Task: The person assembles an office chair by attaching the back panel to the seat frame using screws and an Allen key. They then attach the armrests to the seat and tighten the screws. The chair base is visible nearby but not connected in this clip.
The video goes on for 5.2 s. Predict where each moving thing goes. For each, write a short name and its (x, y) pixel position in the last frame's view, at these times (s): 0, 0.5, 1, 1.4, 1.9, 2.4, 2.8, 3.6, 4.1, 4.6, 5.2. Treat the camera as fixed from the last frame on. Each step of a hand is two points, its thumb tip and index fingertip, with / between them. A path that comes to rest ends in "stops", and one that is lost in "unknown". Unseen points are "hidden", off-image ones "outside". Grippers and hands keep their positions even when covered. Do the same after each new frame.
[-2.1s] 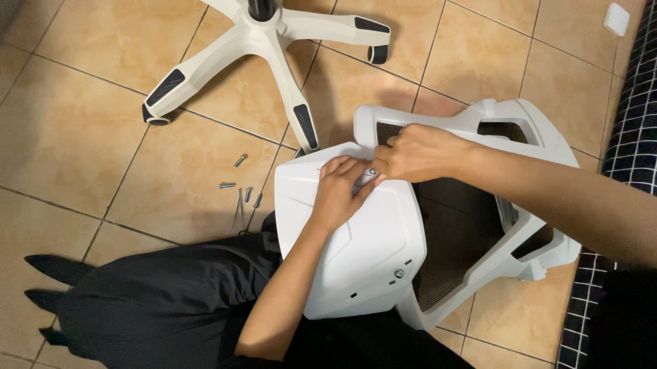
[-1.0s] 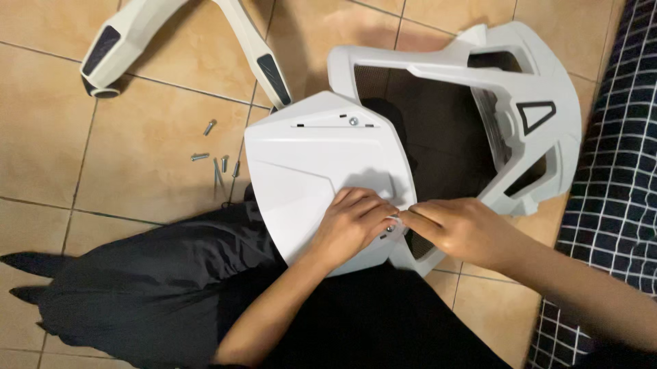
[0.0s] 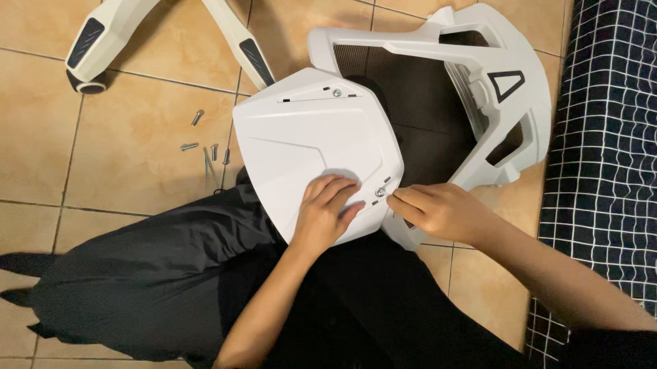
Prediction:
white mesh chair backrest with panel: (395, 128) (393, 131) (395, 132) (401, 128) (402, 129) (401, 129) (398, 130) (402, 128) (407, 126) (410, 123) (397, 126)
metal Allen key: (388, 195) (387, 191) (386, 195) (391, 191) (392, 201) hidden hidden (389, 195) (388, 188) (396, 200) (373, 175)
left hand: (362, 206)/(356, 188) (360, 208)/(356, 189) (384, 207)/(382, 195) (388, 200)/(385, 193) (381, 200)/(387, 193) (378, 201)/(383, 195) (382, 200)/(383, 185) (376, 207)/(379, 169) (376, 203)/(377, 166) (383, 208)/(379, 173) (365, 180)/(363, 173)
right hand: (408, 208)/(394, 196) (413, 204)/(396, 193) (415, 202)/(420, 193) (397, 199)/(421, 185) (393, 207)/(418, 209) (388, 200)/(410, 199) (406, 203)/(420, 192) (421, 209)/(425, 199) (409, 195)/(419, 185) (397, 190)/(416, 205) (367, 212)/(374, 188)

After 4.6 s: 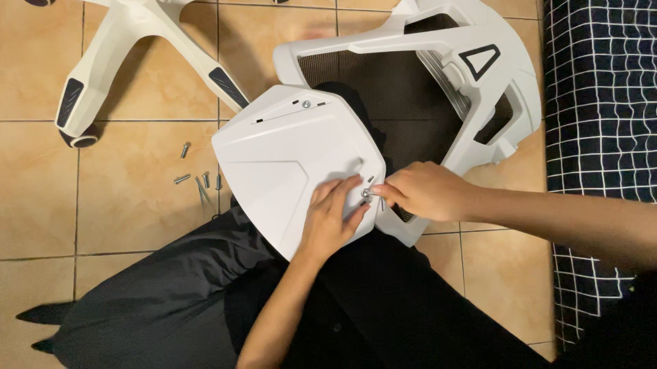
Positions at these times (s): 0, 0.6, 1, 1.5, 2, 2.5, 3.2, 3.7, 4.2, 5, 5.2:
white mesh chair backrest with panel: (378, 123) (369, 127) stops
metal Allen key: (380, 199) (352, 178) (354, 174) (350, 169) (349, 172) (344, 177) (343, 177) (342, 176) (351, 168) (352, 174) (343, 176)
left hand: (367, 209)/(356, 176) (346, 184)/(342, 178) (344, 183)/(341, 174) (346, 183)/(343, 172) (343, 181)/(344, 171) (343, 181)/(341, 173) (345, 177)/(341, 171) (336, 183)/(342, 162) (338, 184)/(344, 165) stops
right hand: (378, 189)/(401, 201) (357, 215)/(361, 191) (370, 184)/(364, 146) (346, 161)/(358, 160) (367, 174)/(371, 166) (370, 176)/(372, 172) (367, 174)/(376, 167) (368, 173)/(359, 166) (344, 165)/(379, 178) (365, 191)/(371, 166) (368, 181)/(369, 174)

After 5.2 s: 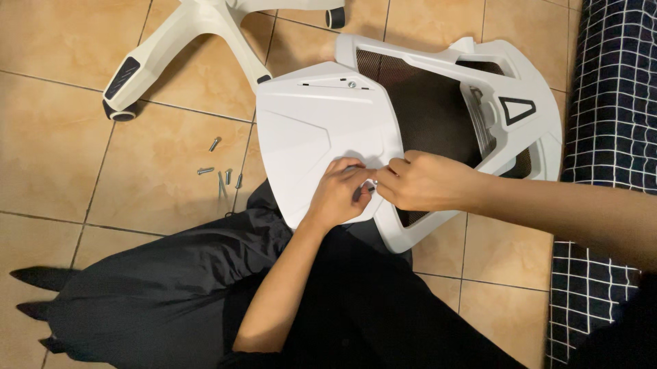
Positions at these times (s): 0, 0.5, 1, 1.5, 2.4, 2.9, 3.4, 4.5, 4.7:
right hand: (398, 189)/(401, 183) (396, 185)/(408, 172) (390, 185)/(409, 190) (401, 187)/(408, 183) (387, 185)/(404, 181) (407, 187)/(413, 184) (386, 173)/(407, 175) (401, 186)/(404, 175) (395, 186)/(400, 174)

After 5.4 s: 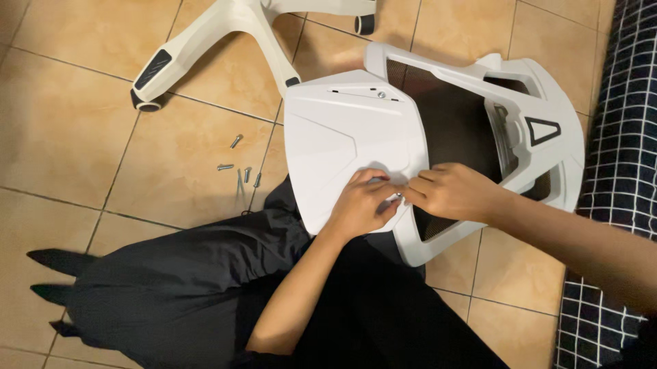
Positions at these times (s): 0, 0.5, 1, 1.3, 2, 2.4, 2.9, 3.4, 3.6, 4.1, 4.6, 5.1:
metal Allen key: (400, 191) (415, 172) (344, 198) (309, 211) (222, 242) hidden hidden hidden hidden hidden hidden hidden
black tapered trim insert: hidden hidden hidden (36, 346) outside outside (218, 215) (362, 201) (381, 202) (384, 200) (381, 194) (366, 104)
left hand: (397, 204)/(401, 191) (337, 191)/(337, 179) (14, 312)/(6, 313) (69, 336)/(42, 359) outside (23, 345)/(21, 350) (189, 221)/(192, 214) (361, 198)/(361, 186) (360, 221)/(357, 203) (351, 215)/(358, 204) (352, 211)/(353, 200) (334, 107)/(333, 94)
right hand: (411, 205)/(415, 190) (441, 149)/(427, 158) (272, 238)/(267, 246) (234, 240)/(231, 247) (213, 248)/(210, 251) (108, 303)/(96, 296) (275, 226)/(273, 225) (377, 193)/(376, 184) (411, 194)/(411, 191) (412, 198)/(414, 192) (411, 193)/(408, 180) (397, 117)/(399, 99)

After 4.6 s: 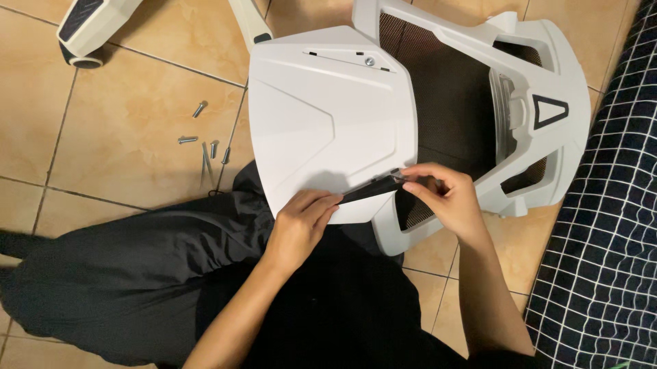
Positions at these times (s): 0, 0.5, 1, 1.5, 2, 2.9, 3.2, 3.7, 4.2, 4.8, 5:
white mesh chair backrest with panel: (421, 125) (421, 125) (421, 125) (421, 125) (421, 125) (419, 128) (415, 109) (409, 94) (409, 87) (410, 96) (408, 95)
black tapered trim insert: (372, 189) (363, 74) (352, 69) (352, 86) (351, 82) (341, 89) (338, 75) (341, 71) (343, 71) (331, 87) (331, 88)
left hand: (336, 208)/(338, 195) (322, 77)/(322, 60) (314, 89)/(307, 75) (316, 105)/(311, 93) (317, 108)/(315, 93) (312, 115)/(314, 99) (311, 111)/(311, 97) (312, 107)/(324, 83) (314, 110)/(326, 86) (300, 92)/(288, 95) (306, 100)/(289, 95)
right hand: (406, 187)/(404, 172) (399, 95)/(403, 72) (385, 97)/(387, 84) (382, 113)/(385, 106) (379, 107)/(383, 99) (360, 110)/(365, 82) (359, 109)/(361, 87) (354, 103)/(356, 83) (352, 103)/(358, 86) (360, 103)/(365, 106) (359, 103)/(365, 107)

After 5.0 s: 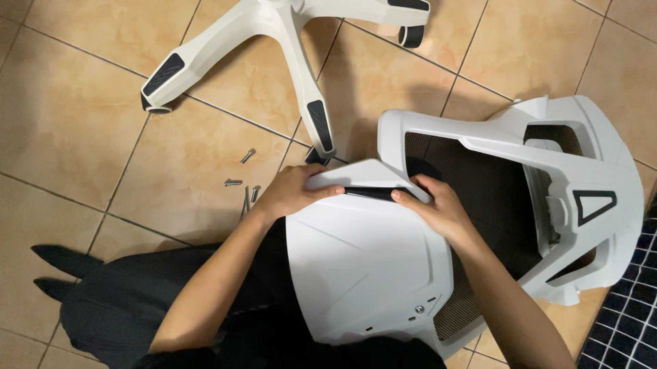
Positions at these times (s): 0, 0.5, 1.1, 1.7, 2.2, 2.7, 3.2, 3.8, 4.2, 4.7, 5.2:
white mesh chair backrest with panel: (452, 225) (453, 227) (451, 223) (435, 220) (448, 216) (448, 216) (448, 216) (448, 216) (448, 216) (448, 216) (453, 220)
black tapered trim insert: (370, 193) (372, 191) (382, 183) (381, 152) stops
black tapered trim insert: hidden hidden hidden outside outside outside (337, 314) (411, 303) (408, 302) (407, 296) (407, 293)
left hand: (343, 193)/(326, 175) (344, 194)/(330, 177) (341, 183)/(329, 172) (238, 225)/(220, 204) (80, 347)/(60, 360) outside (305, 296)/(305, 284) (374, 317)/(373, 307) (370, 315)/(369, 304) (361, 311)/(366, 300) (367, 308)/(365, 298)
right hand: (396, 195)/(402, 194) (395, 195)/(399, 190) (408, 173)/(395, 178) (356, 180)/(369, 159) outside (66, 357)/(62, 350) (383, 289)/(379, 276) (439, 285)/(446, 271) (432, 280)/(442, 264) (429, 270)/(434, 265) (415, 280)/(420, 260)

